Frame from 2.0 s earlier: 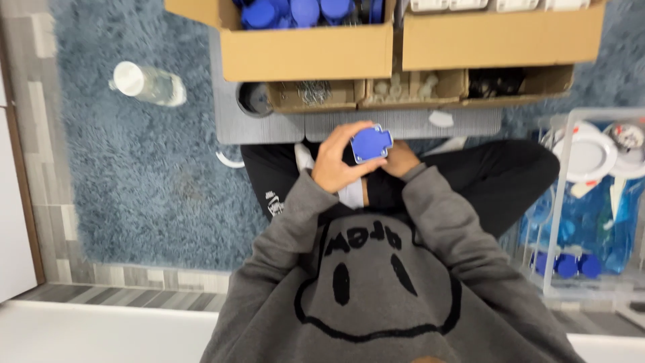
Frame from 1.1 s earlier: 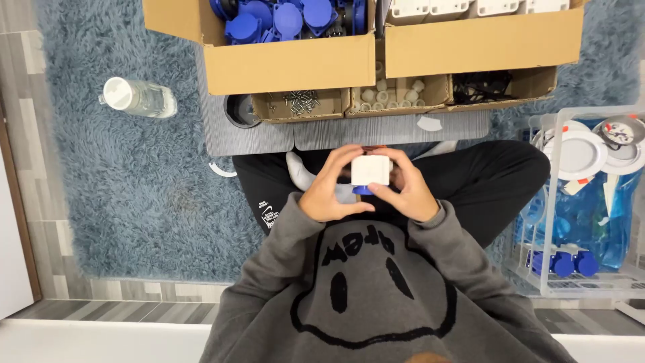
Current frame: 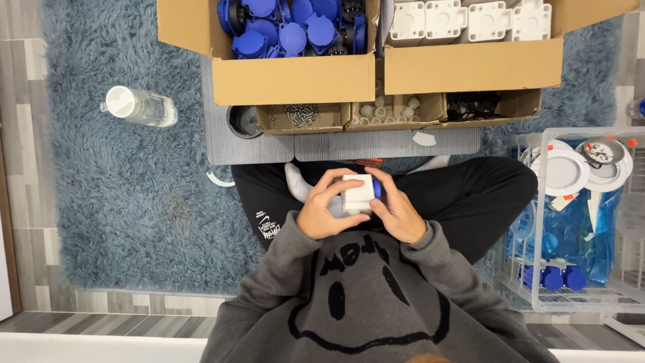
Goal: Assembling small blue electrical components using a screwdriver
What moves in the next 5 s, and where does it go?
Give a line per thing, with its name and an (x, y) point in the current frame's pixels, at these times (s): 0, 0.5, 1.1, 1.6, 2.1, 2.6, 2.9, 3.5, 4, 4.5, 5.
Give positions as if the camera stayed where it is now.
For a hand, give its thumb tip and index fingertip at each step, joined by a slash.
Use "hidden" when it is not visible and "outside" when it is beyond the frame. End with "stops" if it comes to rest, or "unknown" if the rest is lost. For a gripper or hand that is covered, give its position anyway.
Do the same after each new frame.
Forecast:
left hand: (368, 217)/(362, 182) (349, 195)/(352, 171) (363, 213)/(354, 180) (357, 202)/(354, 173) (362, 212)/(355, 171) (366, 223)/(357, 173) (362, 207)/(355, 170) (361, 208)/(356, 174) (365, 218)/(354, 168) (361, 208)/(359, 175) (360, 212)/(350, 163)
right hand: (371, 197)/(367, 165) (356, 217)/(358, 186) (368, 201)/(369, 171) (360, 211)/(363, 177) (368, 203)/(367, 176) (370, 203)/(373, 170) (364, 211)/(369, 170) (371, 206)/(371, 175) (375, 199)/(380, 162) (372, 204)/(372, 161) (371, 202)/(375, 165)

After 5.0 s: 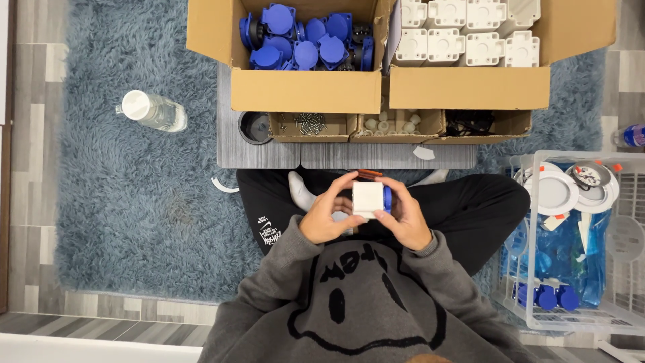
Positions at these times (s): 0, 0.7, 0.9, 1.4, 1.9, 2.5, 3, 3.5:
left hand: (363, 220)/(355, 173) (366, 220)/(361, 178) (364, 213)/(359, 176) (362, 211)/(359, 179) (364, 226)/(360, 181) (360, 217)/(361, 183) stops
right hand: (374, 211)/(378, 176) (371, 210)/(372, 182) (364, 219)/(367, 189) (367, 211)/(370, 178) (363, 230)/(369, 186) (367, 223)/(367, 194) (370, 212)/(372, 181) (365, 218)/(367, 190)

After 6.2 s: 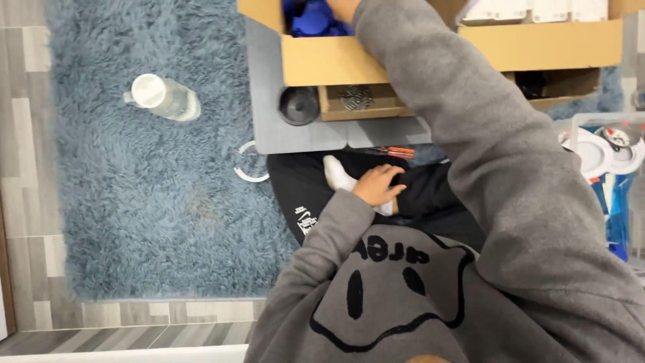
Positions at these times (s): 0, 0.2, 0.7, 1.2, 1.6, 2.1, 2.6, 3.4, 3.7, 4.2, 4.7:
blue flip-lid socket insert: hidden hidden (388, 46) (445, 143) (434, 131) (418, 130) (417, 131) (419, 131) (418, 130) (424, 126) (436, 116)
black rubber gasket: hidden hidden hidden hidden hidden hidden hidden (537, 71) (538, 84) (493, 121) (441, 133)
left hand: (403, 187)/(404, 171) (404, 189)/(406, 172) (392, 174)/(392, 163) (447, 153)/(440, 117) (442, 148)/(441, 117) (420, 147)/(425, 118) (419, 147)/(424, 118) (418, 147)/(423, 119) (418, 145)/(420, 117) (424, 143)/(421, 116) (435, 141)/(435, 119)

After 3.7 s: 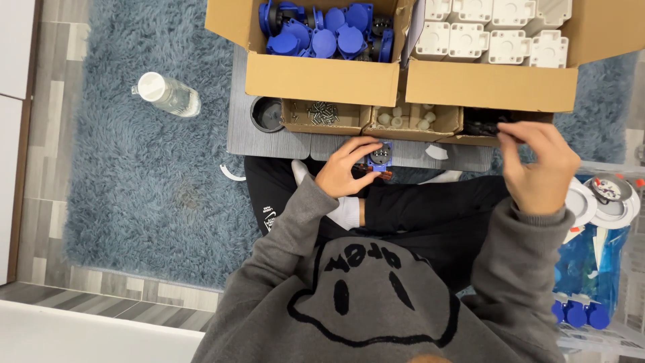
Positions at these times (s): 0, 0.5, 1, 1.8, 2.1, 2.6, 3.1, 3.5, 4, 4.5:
black rubber gasket: (488, 127) (446, 158) (395, 162) (387, 155) (387, 151) (387, 149) (386, 153) stops
left hand: (378, 171)/(381, 144) (381, 170)/(379, 144) (383, 169)/(383, 148) (374, 160)/(380, 160) (374, 156)/(380, 156) (375, 155)/(381, 154) (374, 160)/(379, 158) (375, 164)/(380, 164) (384, 174)/(378, 159) (389, 175)/(376, 148)
right hand: (507, 128)/(502, 126) (467, 160)/(471, 156) (406, 169)/(408, 163) (399, 163)/(400, 162) (398, 157)/(399, 155) (396, 154)/(397, 153) (397, 160)/(395, 159) (399, 164)/(394, 163) stops

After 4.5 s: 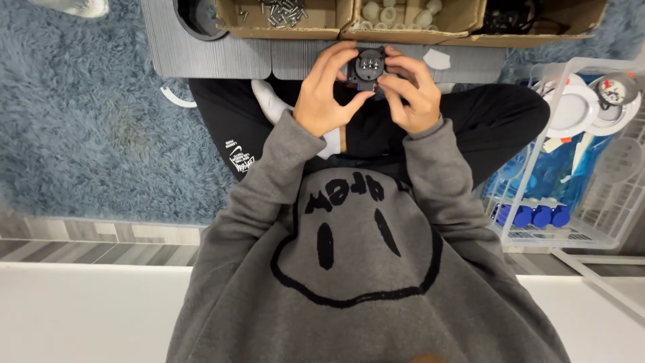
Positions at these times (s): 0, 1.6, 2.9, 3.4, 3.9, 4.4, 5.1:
blue flip-lid socket insert: (369, 69) (368, 72) (350, 105) (376, 118) (376, 113) (372, 109) (365, 118)
black rubber gasket: (369, 68) (367, 67) (351, 102) hidden hidden hidden hidden
white socket housing: hidden hidden (387, 111) (389, 105) (391, 97) (390, 98) (381, 106)
left hand: (373, 92)/(356, 55) (373, 91)/(362, 46) (357, 130)/(337, 72) (384, 136)/(371, 92) (385, 130)/(369, 88) (383, 129)/(369, 88) (376, 140)/(363, 89)
right hand: (384, 81)/(377, 80) outside (374, 128)/(406, 90) (369, 119)/(391, 90) (367, 116)/(392, 86) (371, 112)/(386, 90) (356, 133)/(377, 99)

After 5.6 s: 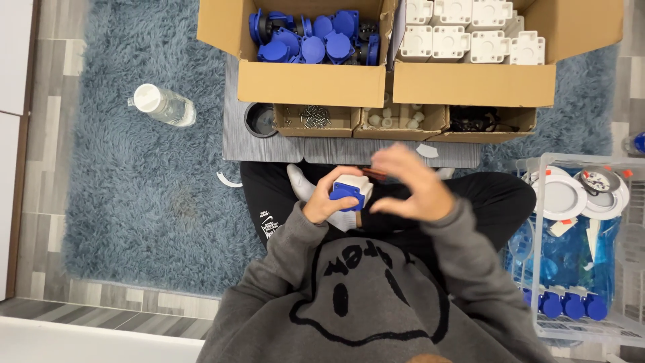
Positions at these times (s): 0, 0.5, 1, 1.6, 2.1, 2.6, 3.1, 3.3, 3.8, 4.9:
blue flip-lid socket insert: (346, 197) (343, 196) (345, 196) (339, 195) (341, 197) (347, 202) (361, 210) (367, 214) (368, 221) (354, 175)
white socket housing: (354, 187) (350, 186) (351, 187) (346, 186) (348, 187) (353, 191) (362, 196) (367, 198) (369, 205) (358, 165)
small white cable gland nut: hidden hidden hidden (409, 139) (368, 194) (372, 200) hidden hidden hidden hidden
left hand: (358, 202)/(359, 171) (358, 203)/(355, 177) (359, 202)/(356, 177) (355, 197)/(352, 173) (360, 210)/(353, 176) (368, 216)/(359, 180) (378, 221)/(366, 183) (385, 225)/(375, 188) (384, 228)/(382, 198) (372, 191)/(357, 158)
right hand: (368, 209)/(370, 166) (379, 115)/(387, 128) (373, 106)/(397, 126) (404, 141)/(402, 130) (370, 202)/(366, 193) (373, 204)/(371, 198) (380, 194)/(376, 195) (387, 189)/(375, 197) (384, 186)/(365, 202) (355, 176)/(357, 167)

